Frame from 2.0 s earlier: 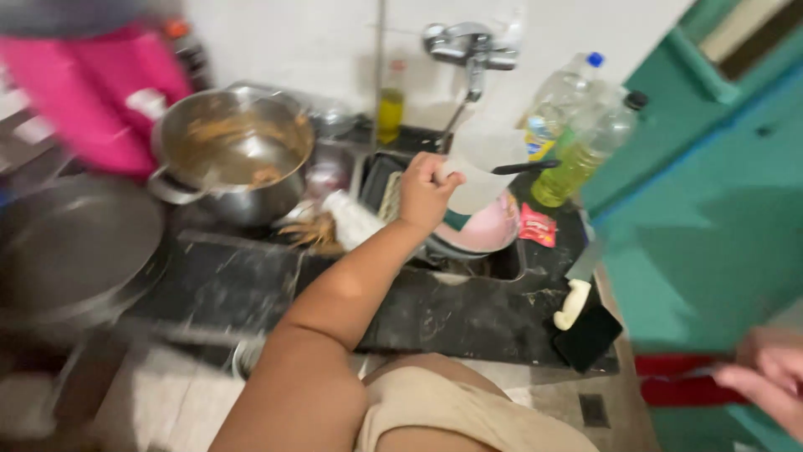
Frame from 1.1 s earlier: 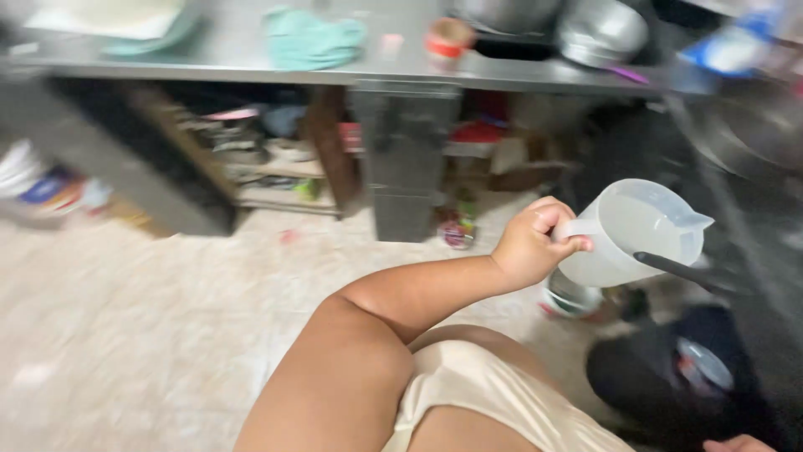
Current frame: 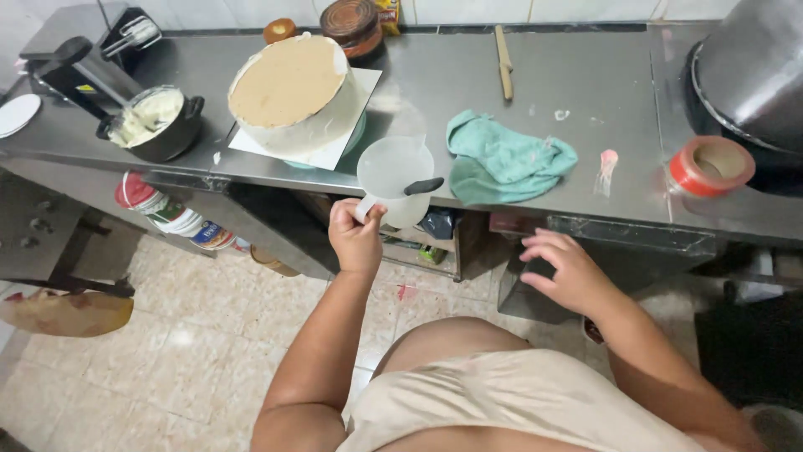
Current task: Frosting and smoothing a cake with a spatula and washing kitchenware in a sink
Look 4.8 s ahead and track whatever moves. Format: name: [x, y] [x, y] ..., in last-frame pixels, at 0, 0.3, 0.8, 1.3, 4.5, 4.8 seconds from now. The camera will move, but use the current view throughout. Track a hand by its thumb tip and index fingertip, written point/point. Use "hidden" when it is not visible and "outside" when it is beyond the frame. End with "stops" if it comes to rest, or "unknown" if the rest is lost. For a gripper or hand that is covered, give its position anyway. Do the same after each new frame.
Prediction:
translucent plastic measuring jug: [397, 182] [406, 148] [433, 125] [426, 138] stops
black-handled icing spatula: [414, 188] [424, 158] [456, 139] [432, 104] hidden [223, 79]
teal cloth: [507, 161] [506, 155] [532, 146] [530, 177] stops
round frosted cake on a white board: [296, 97] [296, 97] [296, 97] [296, 97] [330, 93] [330, 93]
left hand: [384, 203]/[368, 221] [394, 170]/[378, 186] [421, 154]/[403, 165] [351, 176]/[358, 182] [300, 154]/[314, 161] [302, 155]/[307, 159]
right hand: [523, 279]/[527, 262] [489, 213]/[489, 189] [502, 190]/[516, 140] [425, 111]/[432, 102] unknown

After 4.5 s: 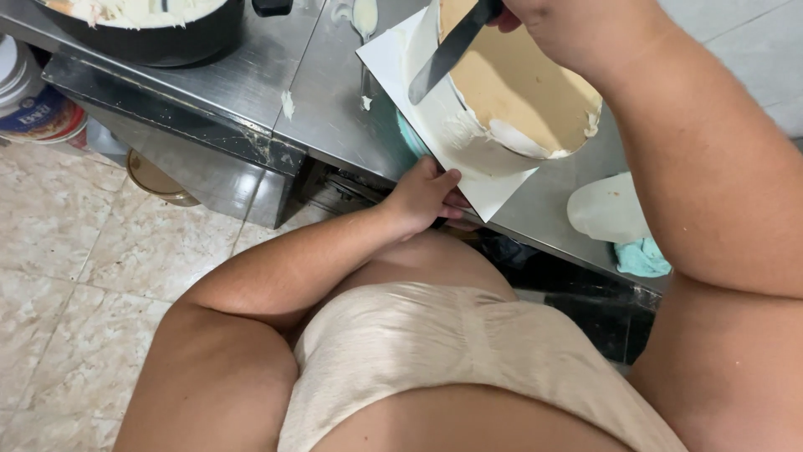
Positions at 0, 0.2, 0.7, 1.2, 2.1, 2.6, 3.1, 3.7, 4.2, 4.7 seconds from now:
black-handled icing spatula: hidden [468, 38] [492, 61] [504, 79] [520, 97] [526, 102] [538, 113] [546, 122] [560, 133] [612, 156]
round frosted cake on a white board: [508, 82] [506, 81] [506, 85] [502, 87] [499, 88] [491, 92] [493, 93] [491, 93] [492, 90] [502, 99]
left hand: [459, 169]/[459, 176] [453, 168]/[452, 170] [439, 157]/[437, 165] [432, 152]/[428, 164] [412, 126]/[410, 138] [400, 108]/[404, 117] [395, 85]/[403, 90] [390, 66]/[395, 72] [391, 53]/[398, 58] [395, 44]/[399, 48]

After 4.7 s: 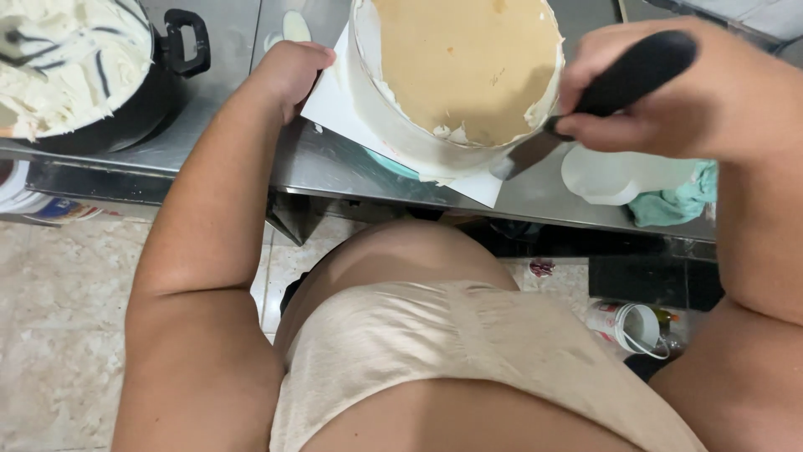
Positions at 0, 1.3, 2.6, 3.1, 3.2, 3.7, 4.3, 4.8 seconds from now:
black-handled icing spatula: [558, 126] [686, 137] outside [784, 181] [772, 183] [701, 199] [480, 120] [488, 119]
round frosted cake on a white board: [458, 78] [452, 66] [430, 68] [468, 58] [463, 59] [468, 57] [459, 70] [455, 66]
left hand: [330, 56]/[339, 56] [448, 197]/[437, 214] [391, 194]/[394, 198] [397, 189]/[400, 196] [394, 186]/[397, 191] [410, 191]/[404, 195] [390, 182]/[385, 191] [363, 166]/[356, 181]
right hand: [560, 129]/[567, 119] [710, 120]/[712, 122] outside unknown

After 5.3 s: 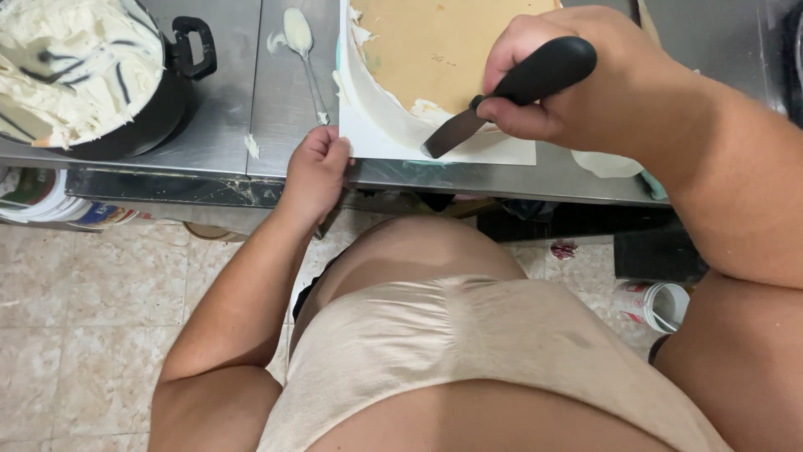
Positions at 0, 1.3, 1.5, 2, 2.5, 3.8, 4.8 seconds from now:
black-handled icing spatula: [483, 108] [493, 107] [495, 109] [503, 107] [510, 107] [753, 125] [783, 134]
round frosted cake on a white board: [448, 55] [436, 57] [435, 56] [433, 57] [427, 66] [419, 55] [430, 57]
left hand: [345, 141]/[348, 150] [289, 58]/[310, 54] [289, 42]/[305, 39] [296, 7]/[303, 16] outside/[304, 1] [296, 139]/[300, 129] [355, 165]/[364, 176]
right hand: [481, 109]/[497, 86] [497, 109]/[502, 90] [497, 112]/[500, 91] [498, 117]/[509, 97] [513, 122]/[517, 104] [794, 112]/outside outside

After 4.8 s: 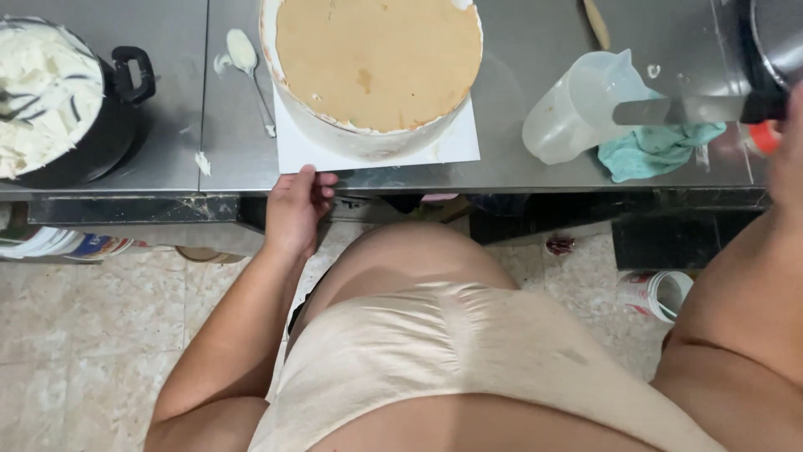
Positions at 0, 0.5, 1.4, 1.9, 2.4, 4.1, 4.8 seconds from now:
black-handled icing spatula: [728, 109] [701, 110] [651, 112] [659, 96] [658, 89] hidden [364, 107]
round frosted cake on a white board: [373, 60] [377, 63] [374, 58] [371, 56] [367, 56] [386, 66] [389, 69]
left hand: [308, 168]/[318, 178] [304, 162]/[317, 175] [305, 161]/[335, 178] [308, 162]/[335, 178] [307, 162]/[334, 178] [312, 161]/[349, 174] [323, 159]/[345, 168]

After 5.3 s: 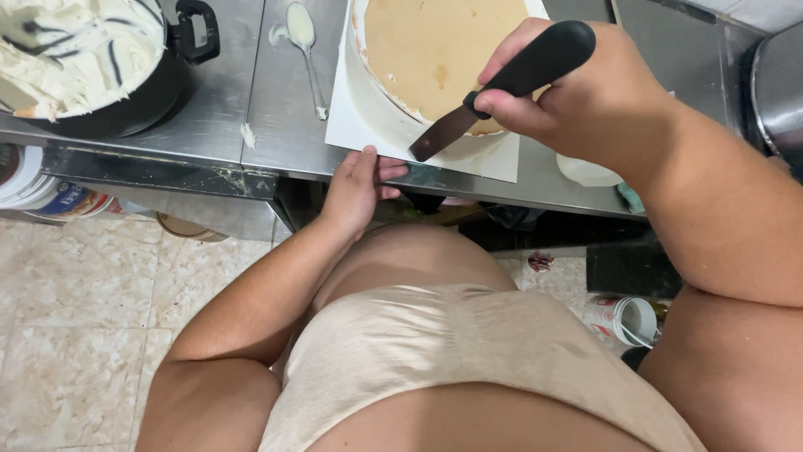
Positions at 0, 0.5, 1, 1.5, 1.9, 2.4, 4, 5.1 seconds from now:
black-handled icing spatula: [478, 104] [487, 109] [494, 108] [507, 109] [523, 108] [549, 103] [792, 211] [699, 258]
round frosted cake on a white board: [442, 60] [440, 62] [438, 63] [434, 64] [432, 64] [429, 60] [398, 37] [411, 44]
left hand: [369, 146]/[387, 157] [354, 137]/[377, 143] [338, 120]/[361, 122] [323, 97]/[351, 110] [316, 84]/[345, 113] [311, 70]/[334, 98] [296, 56]/[334, 48] [340, 137]/[365, 132]
right hand: [482, 100]/[488, 89] [492, 112]/[498, 93] [496, 111]/[501, 89] [510, 109]/[514, 89] [525, 111]/[530, 95] [551, 112]/[553, 94] [787, 262]/outside [718, 299]/[710, 264]

